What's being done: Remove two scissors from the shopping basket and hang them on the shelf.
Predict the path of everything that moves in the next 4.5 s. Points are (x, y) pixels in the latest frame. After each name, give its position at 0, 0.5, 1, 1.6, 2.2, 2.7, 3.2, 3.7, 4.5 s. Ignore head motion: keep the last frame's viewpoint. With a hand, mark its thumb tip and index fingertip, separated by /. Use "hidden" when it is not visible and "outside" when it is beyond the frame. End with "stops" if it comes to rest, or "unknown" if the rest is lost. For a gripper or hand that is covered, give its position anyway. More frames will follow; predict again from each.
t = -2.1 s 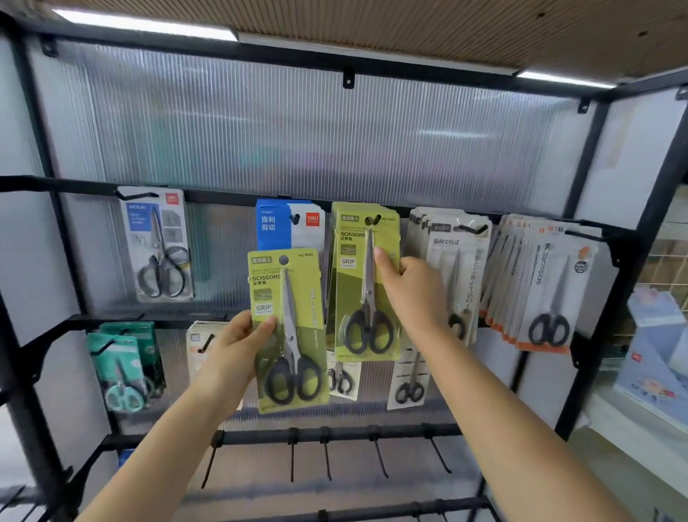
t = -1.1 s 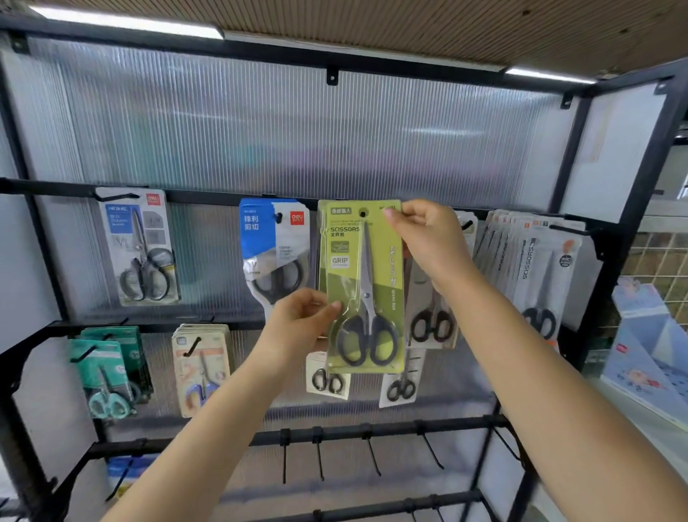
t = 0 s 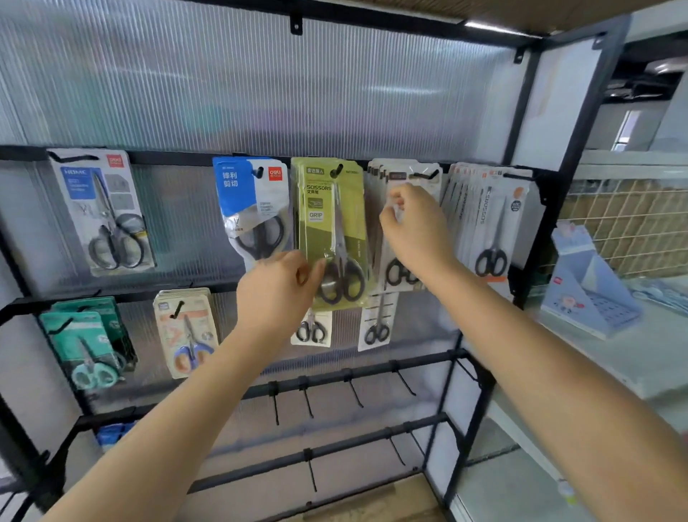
left hand: (321, 256)/(300, 280) (519, 413)/(506, 386) outside outside outside outside outside outside outside
right hand: (389, 202)/(389, 194) (558, 415)/(567, 390) outside outside outside outside outside outside outside

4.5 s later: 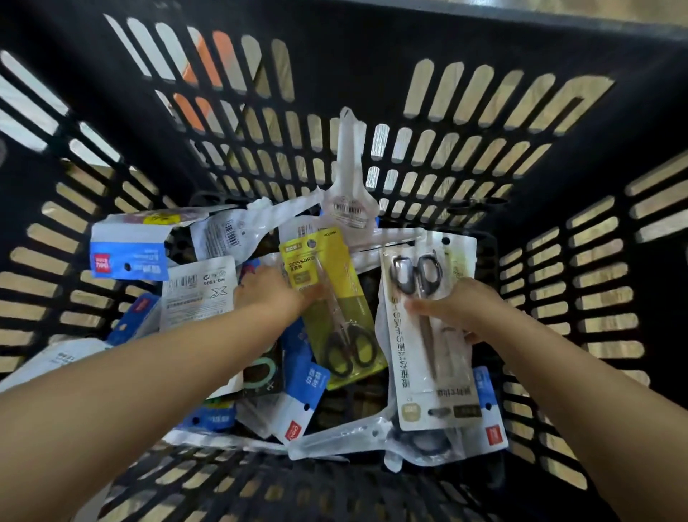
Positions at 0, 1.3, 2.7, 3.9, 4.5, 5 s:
green-carded scissors pack: (333, 307) (320, 282) hidden hidden hidden hidden
white-carded scissors pack: (430, 334) (464, 337) hidden hidden hidden hidden
left hand: (333, 279)/(294, 281) (317, 257)/(324, 258) unknown
right hand: (404, 303)/(440, 305) (454, 274)/(459, 268) unknown

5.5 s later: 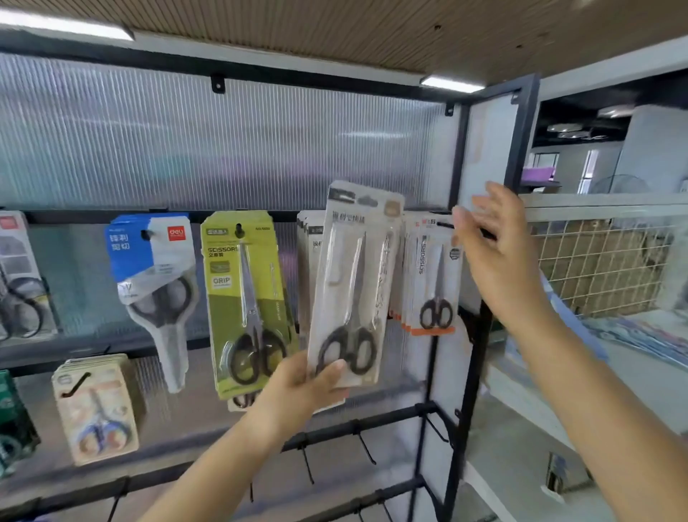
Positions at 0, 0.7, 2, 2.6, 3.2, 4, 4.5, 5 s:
white-carded scissors pack: (355, 285) (355, 307) (340, 302) hidden hidden hidden hidden hidden
left hand: (342, 364)/(352, 363) (351, 370)/(353, 364) (422, 432)/(414, 424) outside outside outside outside outside
right hand: (454, 208)/(475, 183) (373, 217)/(370, 222) (479, 374)/(483, 369) outside outside outside outside outside

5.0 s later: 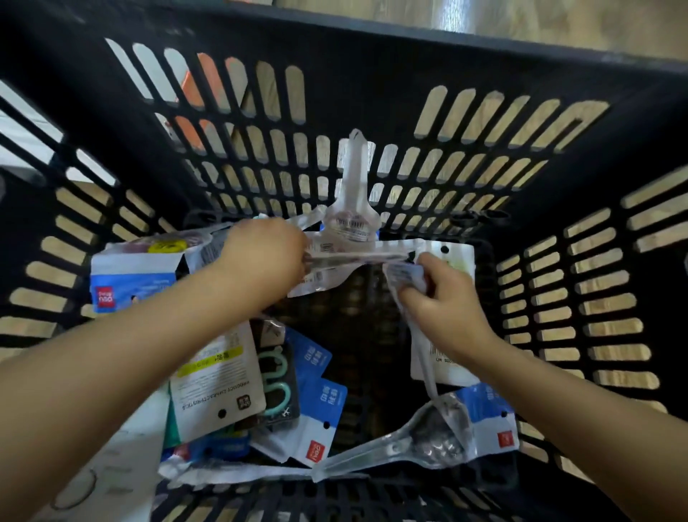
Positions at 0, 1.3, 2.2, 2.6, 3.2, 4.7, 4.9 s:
red-handled scissors in blue-topped sleeve: (312, 260) (303, 338) (355, 323) (357, 309) hidden hidden hidden
black-handled scissors in blue-white sleeve: (414, 317) (381, 309) (399, 284) (404, 283) (448, 42) hidden hidden
left hand: (304, 251)/(290, 249) (294, 328)/(270, 340) (337, 316)/(333, 314) (353, 284)/(364, 292) outside unknown
right hand: (400, 286)/(415, 294) (385, 325)/(405, 290) (395, 278)/(397, 283) (400, 273)/(400, 275) unknown

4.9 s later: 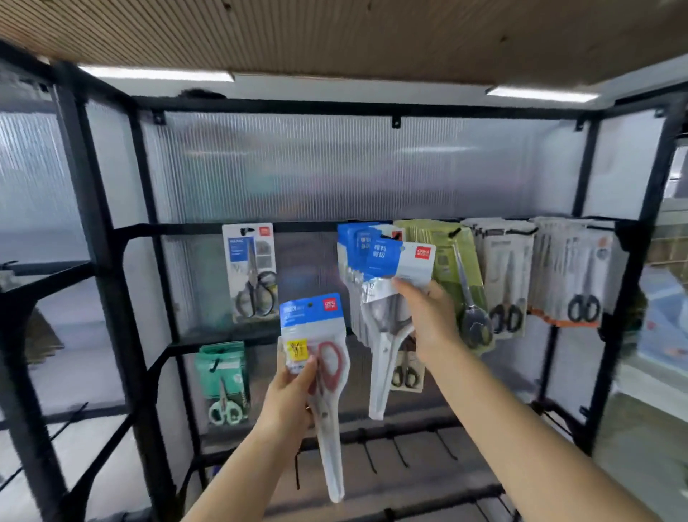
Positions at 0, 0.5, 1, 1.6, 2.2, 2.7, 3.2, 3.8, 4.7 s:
red-handled scissors in blue-topped sleeve: (323, 382) (338, 344) (336, 347) (321, 352) (268, 408) outside outside outside outside
black-handled scissors in blue-white sleeve: (389, 314) (392, 297) (398, 297) (378, 290) (390, 288) (390, 288) hidden hidden hidden
left hand: (317, 359)/(323, 358) (333, 322)/(339, 324) (332, 325)/(337, 325) (313, 330)/(319, 329) (260, 388)/(266, 386) outside outside outside outside
right hand: (392, 279)/(394, 272) (406, 242)/(403, 263) (410, 246)/(406, 270) (396, 244)/(403, 255) (311, 302)/(331, 293) (244, 461)/(242, 467) (248, 515)/(244, 520) (238, 491)/(238, 494) (243, 481)/(245, 484)

